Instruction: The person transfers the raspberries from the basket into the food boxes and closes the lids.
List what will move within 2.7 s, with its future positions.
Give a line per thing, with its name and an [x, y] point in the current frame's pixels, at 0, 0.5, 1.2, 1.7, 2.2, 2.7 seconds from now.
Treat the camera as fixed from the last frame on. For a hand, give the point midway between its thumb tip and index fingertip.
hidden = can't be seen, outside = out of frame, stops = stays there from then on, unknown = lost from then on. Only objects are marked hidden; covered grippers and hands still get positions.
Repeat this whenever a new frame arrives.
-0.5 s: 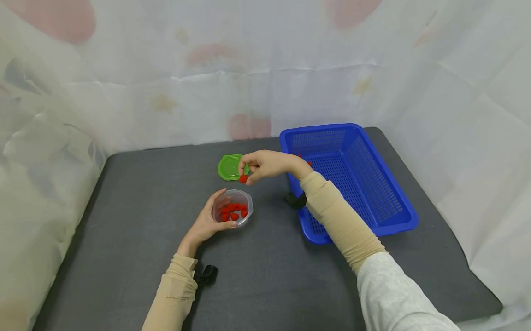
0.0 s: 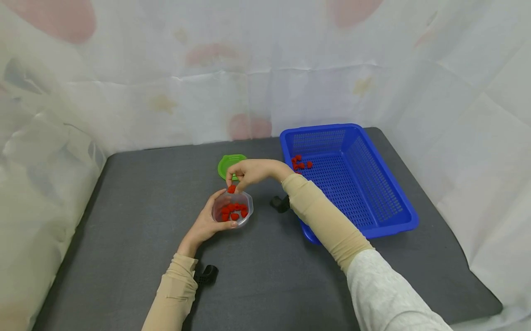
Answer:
red raspberry: [231, 189] [232, 200] [234, 204] [234, 207] stops
right hand: [226, 191] [227, 201] [228, 204] stops

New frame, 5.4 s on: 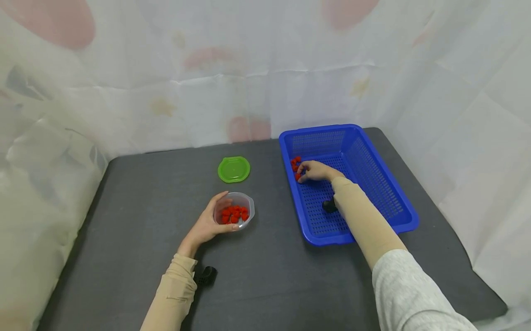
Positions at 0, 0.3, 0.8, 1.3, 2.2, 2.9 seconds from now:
red raspberry: [298, 176] [298, 175] [297, 174] [299, 170] [292, 160] [266, 165]
right hand: [293, 178] [292, 178] [292, 176] [293, 173] [286, 161] [259, 165]

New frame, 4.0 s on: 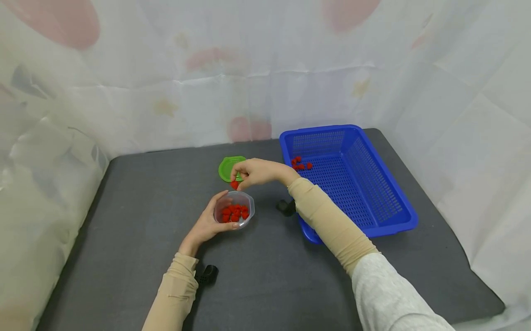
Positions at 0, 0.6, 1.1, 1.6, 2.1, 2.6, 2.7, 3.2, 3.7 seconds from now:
red raspberry: [235, 185] [237, 204] [238, 209] [240, 212] stops
right hand: [228, 187] [231, 205] [233, 211] [234, 215] [234, 215] [235, 215] [235, 215] [234, 215] [238, 199]

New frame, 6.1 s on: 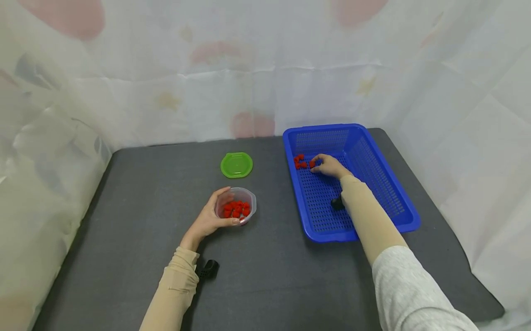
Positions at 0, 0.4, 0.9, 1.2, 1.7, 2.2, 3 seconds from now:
red raspberry: [312, 165] [312, 164] [310, 163] [308, 160] [304, 153] [293, 146] [251, 163]
right hand: [306, 166] [306, 167] [304, 166] [301, 162] [298, 155] [284, 148] [244, 166]

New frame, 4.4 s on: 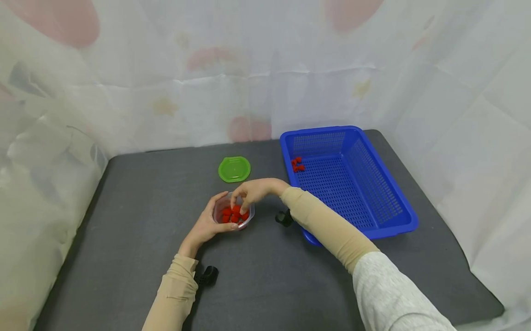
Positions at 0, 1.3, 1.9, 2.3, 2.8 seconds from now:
right hand: [229, 212] [236, 218] [234, 218] [228, 214] [234, 190]

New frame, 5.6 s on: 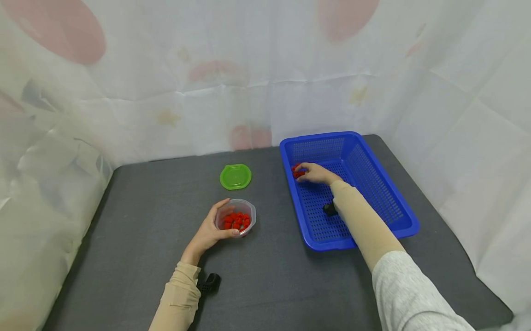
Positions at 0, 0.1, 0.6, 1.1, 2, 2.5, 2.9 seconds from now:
red raspberry: [296, 175] [296, 175] [297, 176] [296, 177] [297, 168] [291, 163] [277, 166]
right hand: [291, 176] [291, 176] [291, 178] [291, 179] [292, 169] [285, 164] [270, 166]

